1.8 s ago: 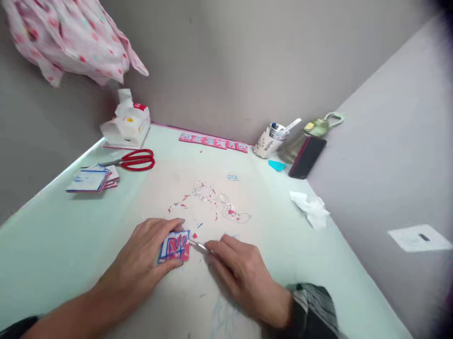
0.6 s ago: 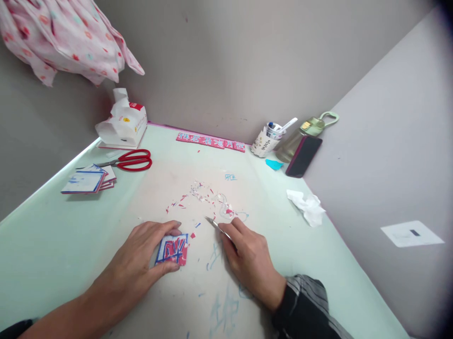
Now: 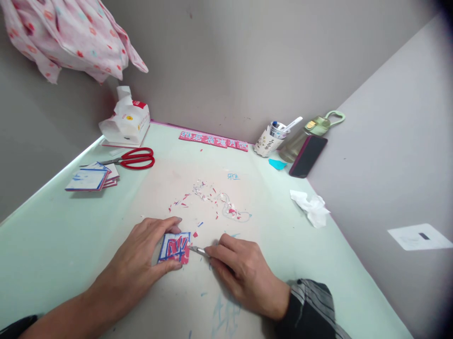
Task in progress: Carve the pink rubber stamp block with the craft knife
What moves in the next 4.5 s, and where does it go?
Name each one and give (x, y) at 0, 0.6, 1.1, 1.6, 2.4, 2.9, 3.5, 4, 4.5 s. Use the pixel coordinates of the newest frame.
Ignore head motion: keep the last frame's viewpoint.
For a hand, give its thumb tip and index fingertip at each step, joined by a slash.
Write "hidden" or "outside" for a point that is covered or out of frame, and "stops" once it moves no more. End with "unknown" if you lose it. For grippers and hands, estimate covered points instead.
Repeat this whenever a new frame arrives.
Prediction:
silver craft knife: (202, 251) (201, 249) (202, 247) (223, 225) (202, 253) stops
right hand: (214, 256)/(205, 258) (214, 256)/(204, 256) (215, 254)/(205, 254) (231, 230)/(223, 227) (213, 259)/(206, 261) stops

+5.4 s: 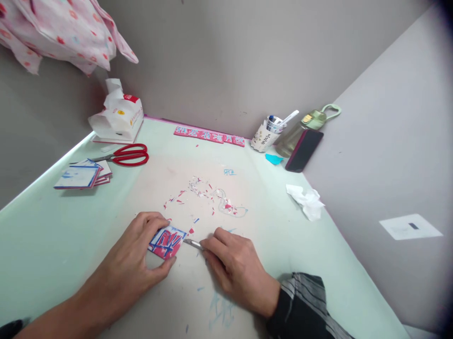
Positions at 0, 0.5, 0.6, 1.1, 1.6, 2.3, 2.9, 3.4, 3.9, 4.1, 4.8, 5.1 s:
left hand: (167, 247)/(171, 226) (164, 246)/(171, 229) (164, 247)/(171, 230) (164, 250)/(168, 231) (165, 249)/(168, 230) (152, 251)/(164, 227) (164, 245)/(169, 221) (165, 246)/(169, 221) (166, 246)/(170, 222) (165, 246)/(170, 222) stops
right hand: (207, 250)/(202, 253) (208, 249)/(202, 253) (208, 249)/(202, 252) (208, 247)/(202, 251) (209, 246)/(203, 251) (208, 257)/(206, 266) (209, 258)/(199, 259) (210, 258)/(198, 257) (209, 256)/(196, 255) (210, 256)/(197, 254) stops

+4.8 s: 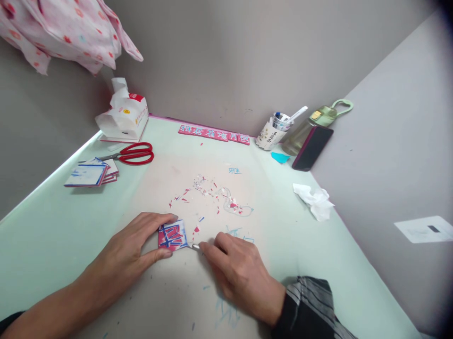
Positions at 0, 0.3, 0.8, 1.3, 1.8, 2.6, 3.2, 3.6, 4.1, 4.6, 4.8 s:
silver craft knife: (196, 247) (198, 247) (196, 245) (195, 246) (194, 244) (197, 243) (197, 241) (197, 240) stops
right hand: (213, 256)/(201, 252) (216, 257)/(202, 251) (215, 256)/(200, 252) (214, 256)/(200, 252) (212, 253)/(200, 252) (213, 253)/(201, 251) (212, 250)/(201, 250) (212, 251)/(200, 250) (210, 248)/(200, 248) (207, 245)/(198, 242) (210, 248)/(199, 242)

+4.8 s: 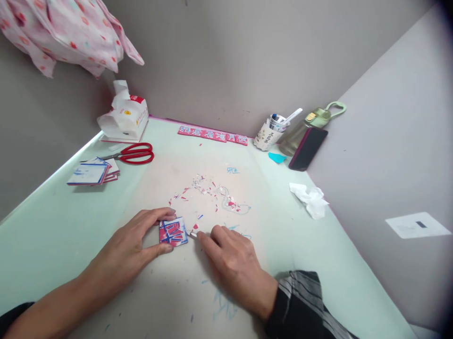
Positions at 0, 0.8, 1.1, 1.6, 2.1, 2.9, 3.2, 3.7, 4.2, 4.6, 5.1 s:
pink rubber stamp block: (173, 232) (173, 232) (173, 231) (173, 231) (173, 232) (174, 233) (174, 231) (174, 231) (177, 237) (171, 234) (169, 241)
silver craft knife: (194, 234) (193, 233) (191, 233) (192, 232) (191, 231) (193, 231) (192, 229) (231, 201) (205, 241) (193, 242) (190, 251)
left hand: (170, 238)/(171, 214) (171, 238)/(170, 213) (171, 238)/(169, 212) (172, 237)/(169, 211) (172, 237)/(170, 212) (172, 237)/(168, 208) (172, 235)/(166, 203) (174, 238)/(164, 198) (173, 243)/(163, 202) (171, 250)/(159, 241) (170, 251)/(170, 253)
right hand: (209, 244)/(199, 238) (208, 242)/(197, 237) (207, 241)/(197, 239) (205, 239)/(196, 235) (205, 239)/(196, 236) (207, 238)/(197, 231) (206, 235)/(197, 233) (231, 207)/(226, 200) (182, 273)/(195, 246) (169, 259)/(183, 253) (163, 267)/(183, 261)

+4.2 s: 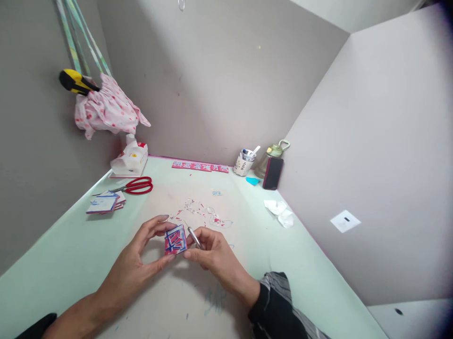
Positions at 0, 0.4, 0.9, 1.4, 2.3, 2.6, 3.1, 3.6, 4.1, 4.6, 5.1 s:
pink rubber stamp block: (176, 240) (171, 238) (171, 242) (175, 242) (167, 268) (170, 251) (182, 235) (181, 233) (181, 237) (126, 212) (129, 210)
silver craft knife: (195, 238) (187, 242) (185, 247) (188, 245) (184, 254) (191, 245) (204, 238) (205, 237) (203, 237) (184, 254) (173, 228)
small pink rubber offcut: hidden hidden hidden hidden (145, 221) (151, 230) (160, 236) (170, 239) hidden hidden hidden
left hand: (172, 247)/(164, 218) (172, 249)/(162, 246) (172, 248)/(171, 254) (170, 247)/(174, 256) (143, 218)/(147, 224) (148, 223)/(145, 237) (165, 232)/(163, 231) (168, 236)/(169, 236) (165, 232)/(169, 224) (117, 207)/(115, 204) (117, 207)/(119, 204)
right hand: (181, 255)/(189, 246) (171, 253)/(180, 252) (167, 257)/(180, 257) (171, 254)/(185, 253) (172, 272)/(185, 267) (176, 258)/(187, 255) (192, 234)/(198, 240) (194, 232)/(195, 238) (192, 235)/(195, 240) (172, 238)/(168, 250) (161, 210)/(156, 221)

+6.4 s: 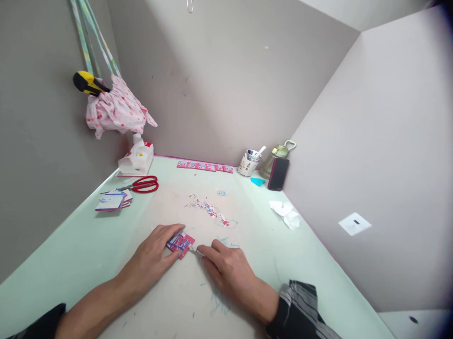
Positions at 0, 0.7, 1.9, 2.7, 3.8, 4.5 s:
left hand: (181, 246)/(185, 229) (184, 251)/(187, 235) (184, 250)/(187, 238) stops

